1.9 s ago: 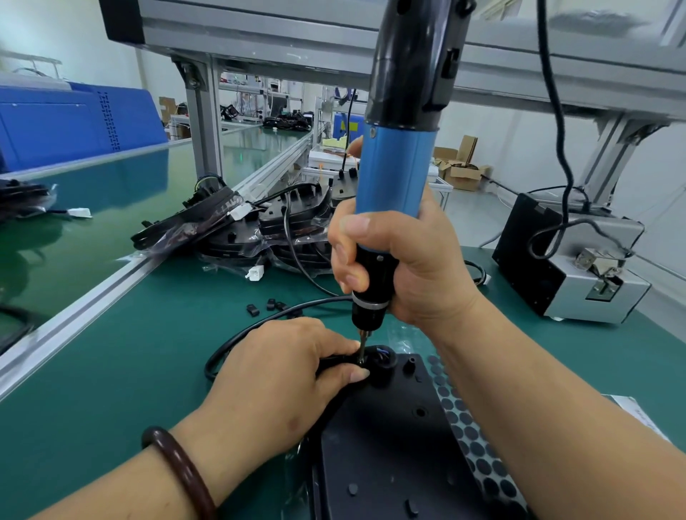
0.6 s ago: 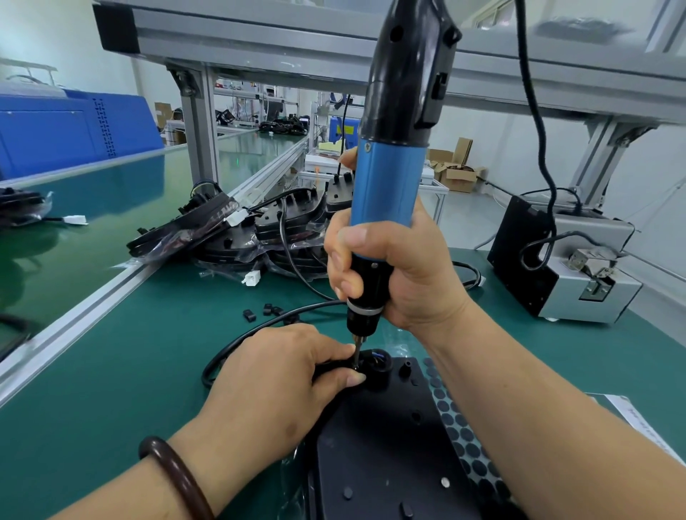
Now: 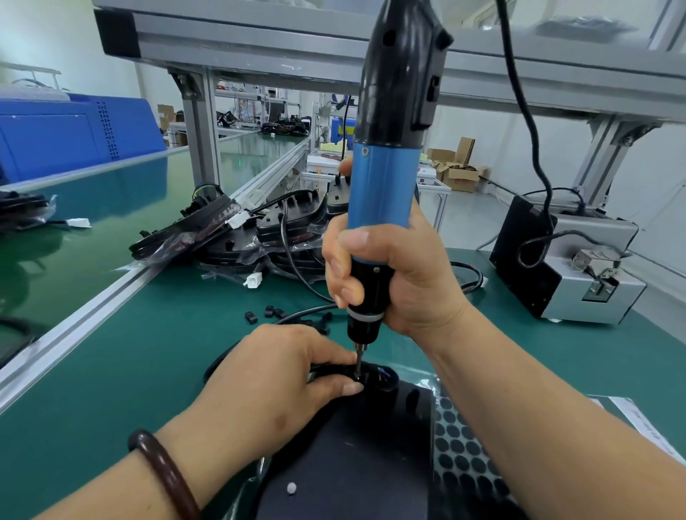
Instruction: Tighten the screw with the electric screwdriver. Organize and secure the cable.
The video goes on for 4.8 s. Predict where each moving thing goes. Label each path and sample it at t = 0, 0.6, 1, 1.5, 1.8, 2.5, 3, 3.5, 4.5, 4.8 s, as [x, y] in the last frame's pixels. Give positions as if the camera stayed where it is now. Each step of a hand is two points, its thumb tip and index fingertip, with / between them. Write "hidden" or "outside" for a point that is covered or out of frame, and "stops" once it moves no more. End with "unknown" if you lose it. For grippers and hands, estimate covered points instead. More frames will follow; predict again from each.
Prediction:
blue and black electric screwdriver: [385, 182] [552, 192] [611, 293] [613, 297] [628, 297] [632, 298] [675, 311] stops
black plastic base: [359, 461] [378, 449] [384, 448] [374, 449] [371, 448] [378, 435] stops
sheet of round black stickers: [463, 450] [463, 450] [463, 450] [463, 450] [463, 450] [467, 420] [495, 407] [499, 413] [499, 420] [501, 419]
left hand: [363, 385]/[366, 346] [369, 369]/[378, 327] [382, 368]/[386, 315] [378, 371]/[383, 338] [376, 365]/[381, 328] [462, 396]/[410, 335] [469, 331]/[462, 323] [475, 310]/[475, 311] [478, 315]/[486, 321] [473, 313]/[480, 316]
right hand: [333, 244]/[326, 178] [509, 176]/[524, 176] [578, 272]/[598, 262] [579, 277]/[600, 262] [610, 265]/[589, 272] [630, 275]/[648, 250] [584, 273]/[621, 225] [485, 309]/[472, 313] [484, 310]/[470, 316] [489, 311]/[480, 321]

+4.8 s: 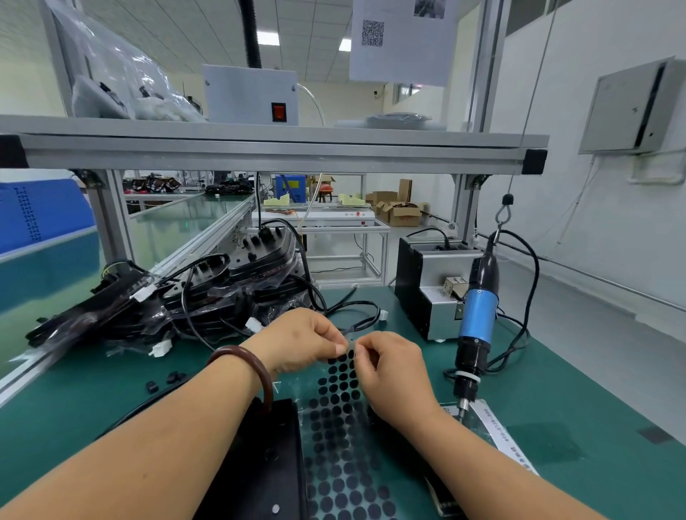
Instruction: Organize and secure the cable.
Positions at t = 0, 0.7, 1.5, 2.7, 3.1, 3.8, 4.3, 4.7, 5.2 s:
sheet of round black stickers: [339, 437] outside stops
left hand: [345, 348]/[348, 350] [347, 345]/[353, 296] [298, 353]/[311, 318] [220, 426]/[242, 390] [228, 446]/[232, 421] [221, 451]/[220, 445] [227, 450]/[221, 446] [237, 452]/[226, 455] [235, 453]/[234, 455]
right hand: [357, 344]/[352, 354] [366, 332]/[356, 344] [329, 333]/[324, 334] [274, 419]/[282, 433] [279, 443]/[282, 448] [281, 441]/[284, 441] [282, 441]/[283, 431] [278, 445]/[288, 438] [293, 409]/[306, 402]

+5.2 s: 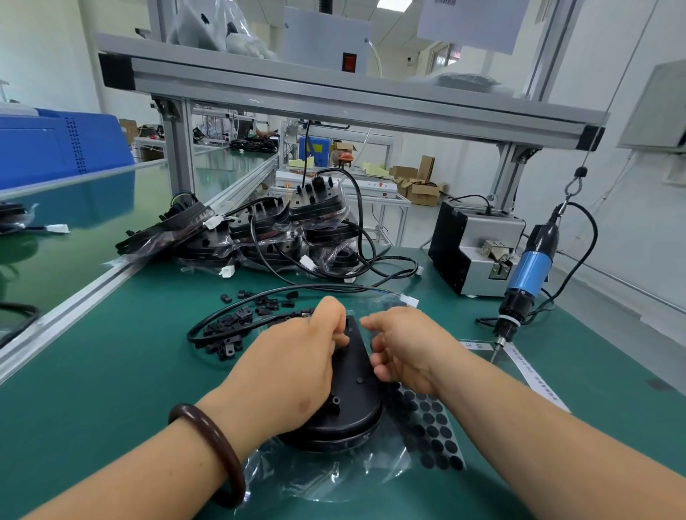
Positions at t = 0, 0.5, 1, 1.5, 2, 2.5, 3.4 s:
black plastic base: [343, 386] [343, 386] [343, 386] [343, 386] [343, 386] [343, 386] [316, 378]
black cable with white connector: [238, 303] [238, 303] [233, 303] [223, 308] [246, 233] [272, 237] [256, 344]
left hand: [328, 338]/[335, 334] [340, 355]/[341, 343] [353, 337]/[341, 338] [304, 298]/[303, 301] [330, 134]/[328, 139] [315, 163]/[309, 150] [294, 389]/[245, 363]
right hand: [359, 323]/[363, 322] [359, 330]/[360, 330] [364, 277]/[368, 287] [356, 280]/[358, 287] [387, 201]/[387, 185] [405, 195]/[417, 190] [365, 346]/[353, 323]

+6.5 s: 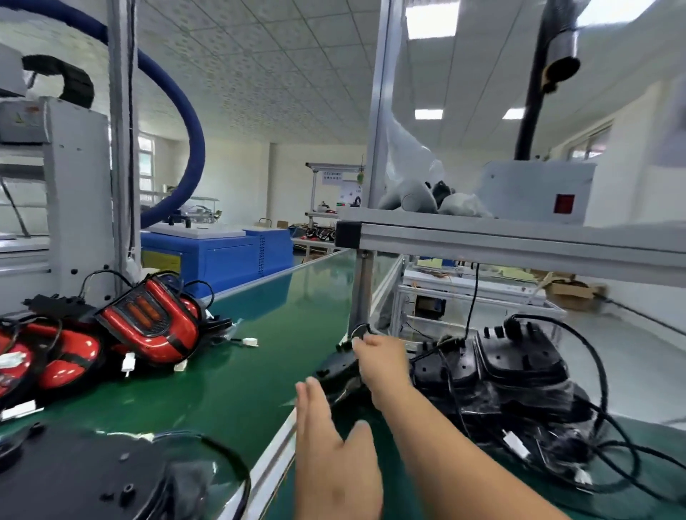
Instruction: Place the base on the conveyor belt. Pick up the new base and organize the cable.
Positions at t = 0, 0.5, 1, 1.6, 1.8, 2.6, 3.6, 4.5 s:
black plastic base: [341, 370] [359, 362] [362, 356] [591, 431] outside outside outside outside
black cable with white connector: [362, 327] [365, 326] [367, 316] [438, 274] [447, 299] [438, 445] [493, 344] outside
left hand: [354, 417]/[304, 363] [321, 353]/[310, 359] [352, 349]/[346, 362] [455, 340]/[498, 376] [539, 412]/[561, 434] outside [546, 435]/[576, 461] [677, 446]/[633, 506]
right hand: [353, 340]/[364, 350] [365, 356]/[366, 354] [359, 343]/[360, 348] [567, 412]/[540, 388] outside/[628, 487] outside outside/[575, 519] outside

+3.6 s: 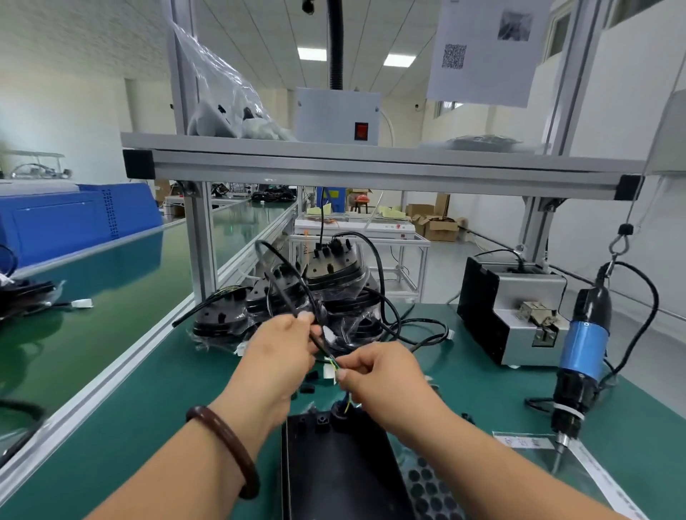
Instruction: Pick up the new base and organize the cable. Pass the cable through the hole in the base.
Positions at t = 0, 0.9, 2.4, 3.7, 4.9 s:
black cable with white connector: [268, 249] [401, 242] [319, 258] [380, 207] [432, 322]
left hand: [305, 312]/[321, 324] [347, 289]/[334, 338] [286, 251]/[282, 260] [331, 227]/[345, 209] [342, 414]/[344, 396]
right hand: [332, 369]/[325, 365] [423, 209]/[416, 213] [484, 250]/[482, 256] [461, 267]/[429, 274] [322, 349]/[322, 359]

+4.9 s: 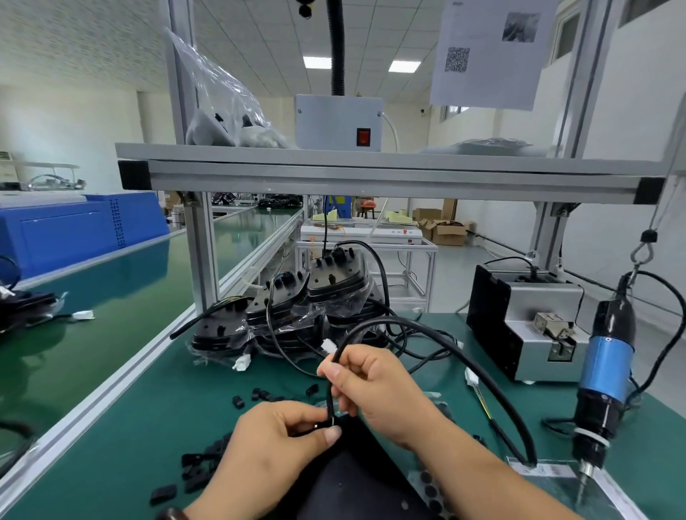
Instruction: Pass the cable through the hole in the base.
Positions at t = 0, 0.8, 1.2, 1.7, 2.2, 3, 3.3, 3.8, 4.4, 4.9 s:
black cable with white connector: [439, 338] [473, 342] [504, 284] [500, 287] [258, 366] [172, 330] [176, 297] [174, 351] [129, 344] [129, 392]
left hand: [343, 438]/[344, 420] [363, 376]/[367, 362] [365, 378]/[375, 380] [382, 338]/[381, 318] [254, 368]/[266, 367] [210, 359]/[193, 368] [185, 355]/[180, 346] [274, 351]/[286, 328] [337, 402]/[349, 395] [324, 408]/[339, 402]
right hand: [322, 367]/[321, 378] [346, 341]/[342, 328] [423, 260]/[409, 280] [392, 273]/[376, 273] [334, 399]/[332, 416] [317, 400]/[324, 414] [324, 401]/[333, 415] [327, 401]/[325, 408] [336, 426]/[340, 417] [342, 425]/[341, 417]

